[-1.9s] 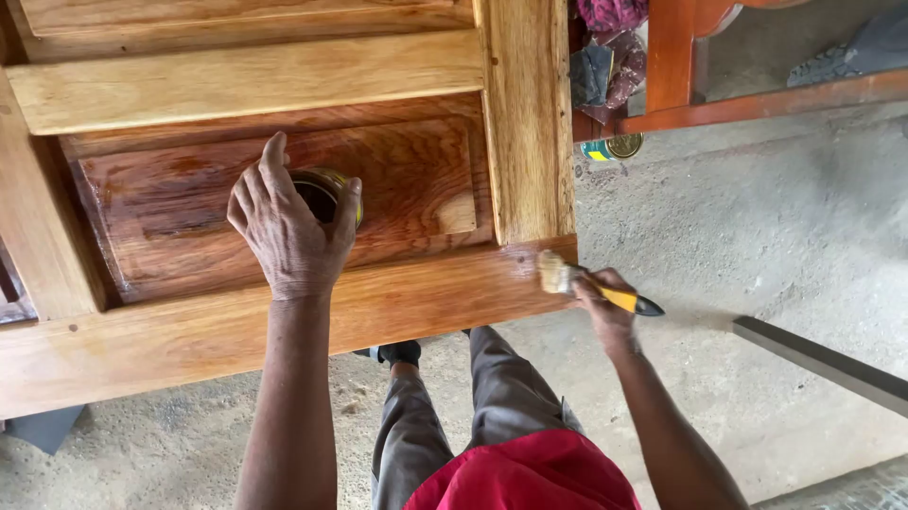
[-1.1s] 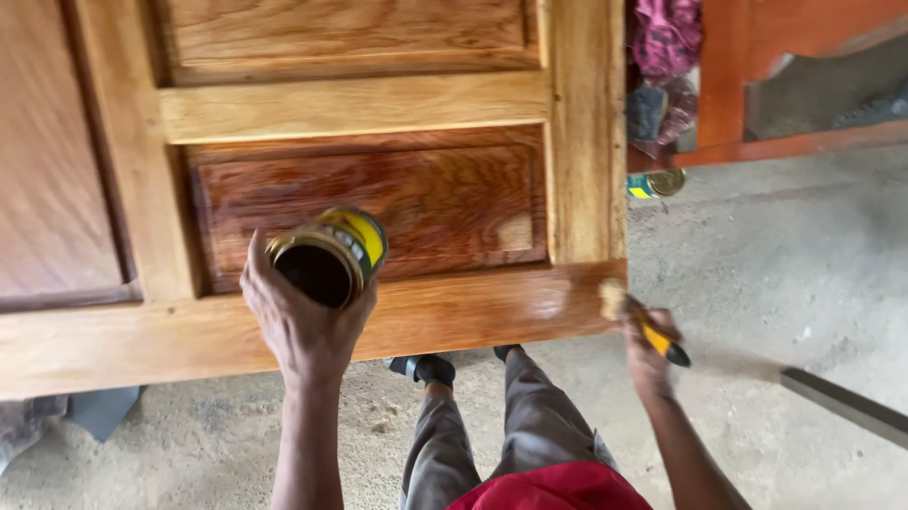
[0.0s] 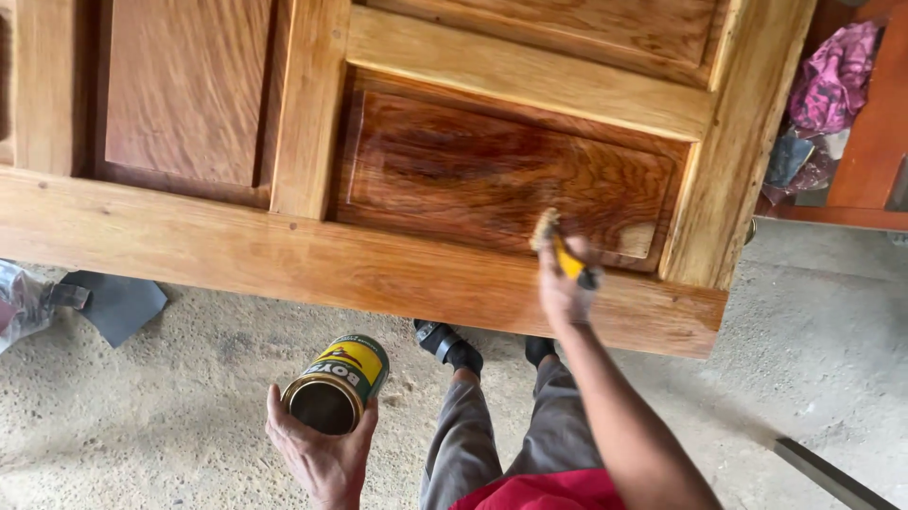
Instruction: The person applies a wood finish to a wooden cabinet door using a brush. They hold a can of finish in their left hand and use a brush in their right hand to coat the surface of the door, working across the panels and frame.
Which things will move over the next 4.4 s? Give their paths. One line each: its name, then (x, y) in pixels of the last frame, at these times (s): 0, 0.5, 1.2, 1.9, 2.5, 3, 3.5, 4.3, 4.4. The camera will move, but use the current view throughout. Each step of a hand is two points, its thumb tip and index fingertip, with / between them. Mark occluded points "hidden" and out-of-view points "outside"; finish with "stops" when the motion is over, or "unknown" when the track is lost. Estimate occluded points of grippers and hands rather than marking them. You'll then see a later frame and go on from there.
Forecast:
green and yellow can of wood finish: (336, 385) (328, 395) (333, 376) (332, 344) (315, 355) (288, 375) (203, 450) (165, 487) (165, 487)
yellow-handled paintbrush: (563, 251) (582, 216) (519, 196) (486, 252) (649, 256) (405, 238) (255, 293) (207, 278) (224, 276)
left hand: (372, 401)/(268, 389) (362, 410)/(261, 400) (370, 393)/(258, 391) (377, 360)/(266, 353) (365, 364)/(258, 359) (339, 395)/(245, 365) (249, 465)/(165, 446) (209, 491)/(131, 493) (209, 493)/(131, 490)
right hand: (548, 240)/(553, 251) (563, 207)/(571, 211) (501, 192)/(507, 199) (466, 241)/(478, 249) (622, 240)/(640, 245) (387, 230)/(399, 238) (243, 300)/(252, 293) (208, 281)/(213, 276) (222, 280)/(228, 273)

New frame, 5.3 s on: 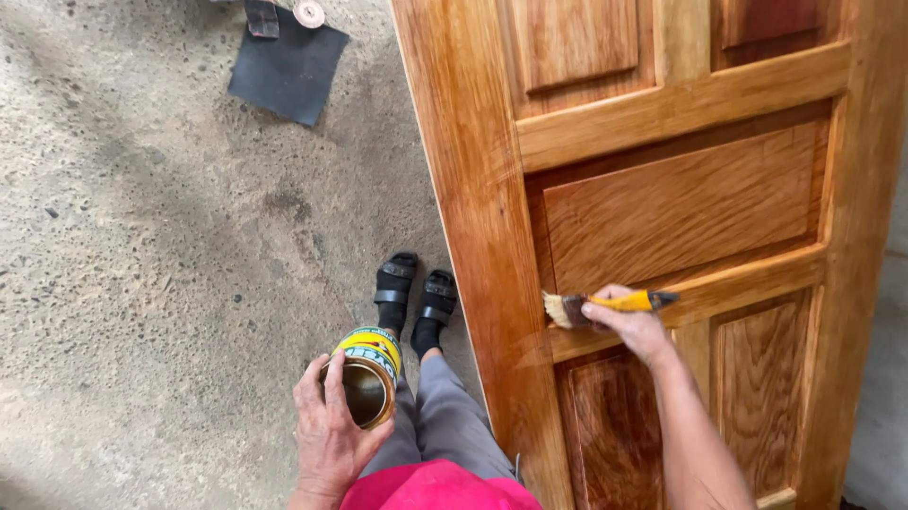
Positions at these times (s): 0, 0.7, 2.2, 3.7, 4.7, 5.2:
green and yellow can of wood finish: (365, 377) (370, 376) (359, 376) (384, 353) (336, 281) (330, 265)
yellow-handled paintbrush: (606, 305) (590, 283) (516, 310) (540, 395) (562, 421) (543, 368)
left hand: (386, 416)/(336, 351) (394, 412)/(338, 351) (390, 406)/(322, 358) (393, 394)/(355, 315) (329, 327)/(322, 229) (320, 308)/(314, 210)
right hand: (586, 309)/(592, 313) (566, 285)/(576, 292) (509, 314)/(521, 309) (529, 377)/(530, 390) (557, 401)/(559, 410) (543, 352)/(535, 366)

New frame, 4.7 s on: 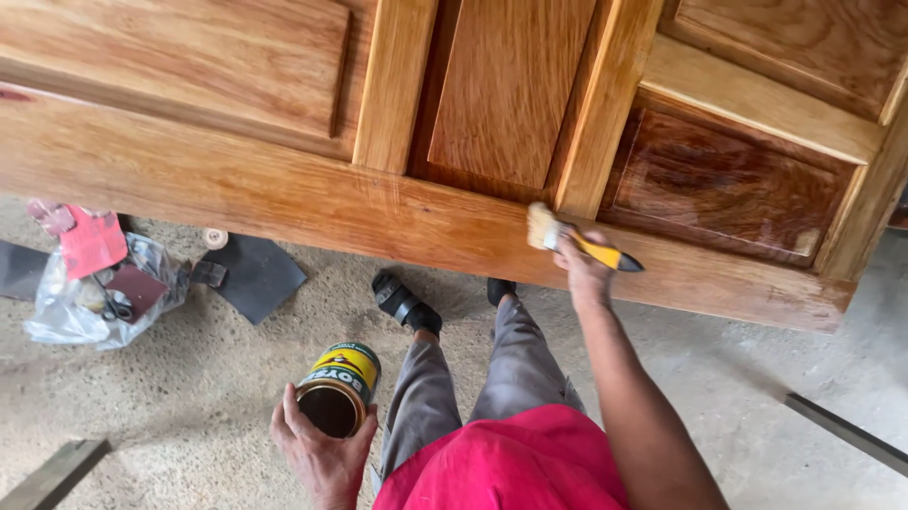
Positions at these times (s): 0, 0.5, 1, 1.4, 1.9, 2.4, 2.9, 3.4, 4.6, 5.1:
green and yellow can of wood finish: (336, 391) (325, 386) (318, 383) (313, 388) (300, 388) (298, 385) (230, 271) (215, 152) stops
yellow-handled paintbrush: (580, 242) (519, 241) (577, 263) (442, 272) (531, 275) (408, 210) (493, 223) (442, 173) (497, 59) (448, 173)
left hand: (373, 412)/(285, 386) (357, 408)/(269, 382) (351, 407)/(262, 380) (349, 408)/(257, 383) (336, 408)/(242, 385) (334, 406)/(238, 383) (277, 300)/(143, 269) (266, 189)/(125, 124) (239, 175)/(114, 115) (236, 176)/(117, 114)
right hand: (562, 236)/(570, 239) (506, 232)/(513, 247) (557, 255)/(566, 255) (423, 257)/(426, 262) (513, 267)/(518, 275) (387, 201)/(394, 206) (473, 205)/(486, 224) (421, 177)/(429, 183) (471, 46)/(472, 57) (432, 177)/(443, 181)

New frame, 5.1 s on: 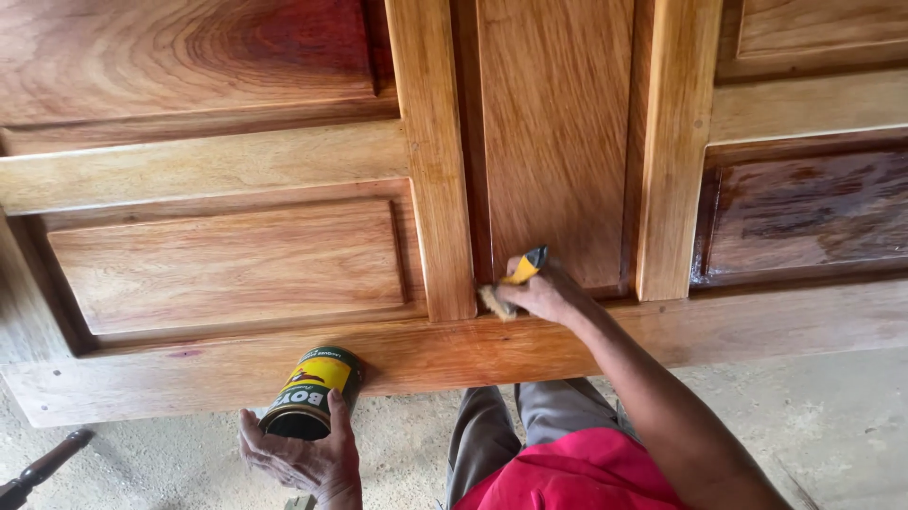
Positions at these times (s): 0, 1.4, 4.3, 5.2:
yellow-handled paintbrush: (515, 280) (519, 271) outside (525, 106)
right hand: (500, 292)/(513, 289) (500, 283)/(506, 291) outside (496, 115)/(507, 125)

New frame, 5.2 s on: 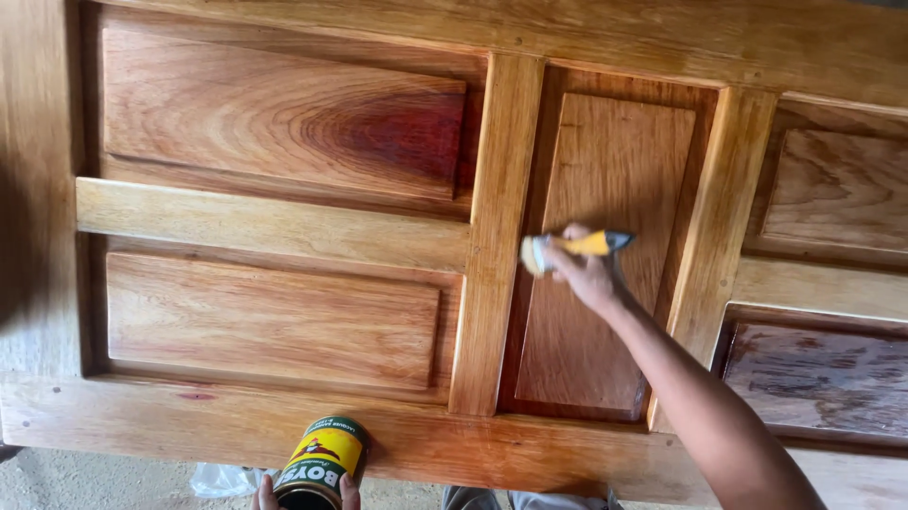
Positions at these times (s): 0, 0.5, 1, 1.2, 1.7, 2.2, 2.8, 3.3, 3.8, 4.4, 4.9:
yellow-handled paintbrush: (575, 246) (550, 328) (567, 295) (567, 274) (538, 397) (539, 255) (534, 303) (525, 273) (520, 352) (520, 350) (495, 298)
right hand: (548, 248)/(554, 257) (529, 312)/(541, 329) (540, 292)/(543, 298) (541, 267)/(552, 277) (514, 399)/(530, 403) (511, 256)/(522, 260) (511, 300)/(524, 309) (501, 276)/(513, 283) (498, 347)/(518, 353) (498, 351)/(517, 361) (467, 304)/(483, 312)

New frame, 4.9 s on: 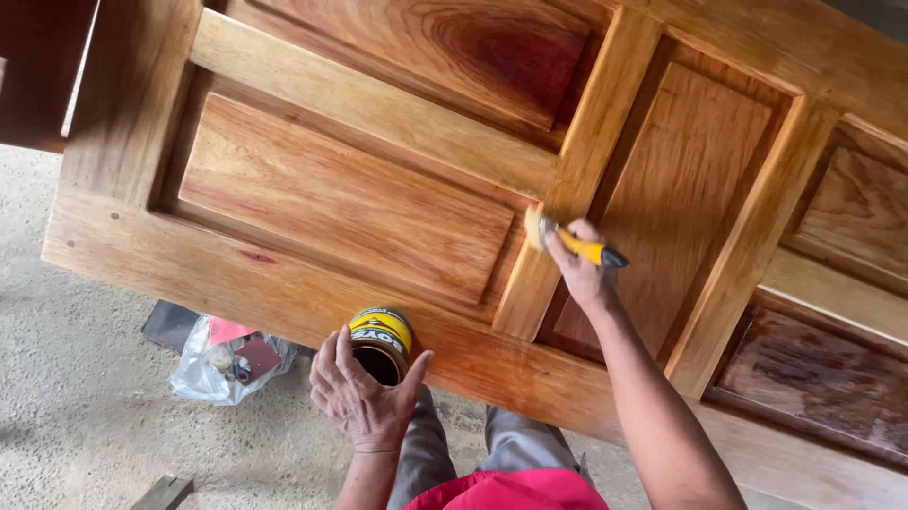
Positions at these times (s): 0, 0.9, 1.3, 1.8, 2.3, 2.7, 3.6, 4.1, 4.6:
green and yellow can of wood finish: (379, 346) (365, 358) (310, 321) (265, 295) (268, 298) (260, 300) (255, 297) (263, 300) (267, 303)
yellow-handled paintbrush: (573, 241) (555, 228) (554, 315) (499, 292) (508, 292) (446, 294) (478, 216) (504, 221) (543, 231)
left hand: (427, 354)/(342, 326) (398, 405)/(349, 334) (344, 356)/(263, 298) (309, 319)/(201, 275) (311, 321)/(211, 280) (306, 322)/(201, 283) stops
right hand: (545, 241)/(556, 253) (537, 221)/(548, 234) (530, 310)/(538, 321) (483, 279)/(487, 286) (490, 283)/(494, 294) (434, 273)/(441, 283) (474, 201)/(483, 207) (508, 210)/(513, 221) (545, 219)/(552, 228)

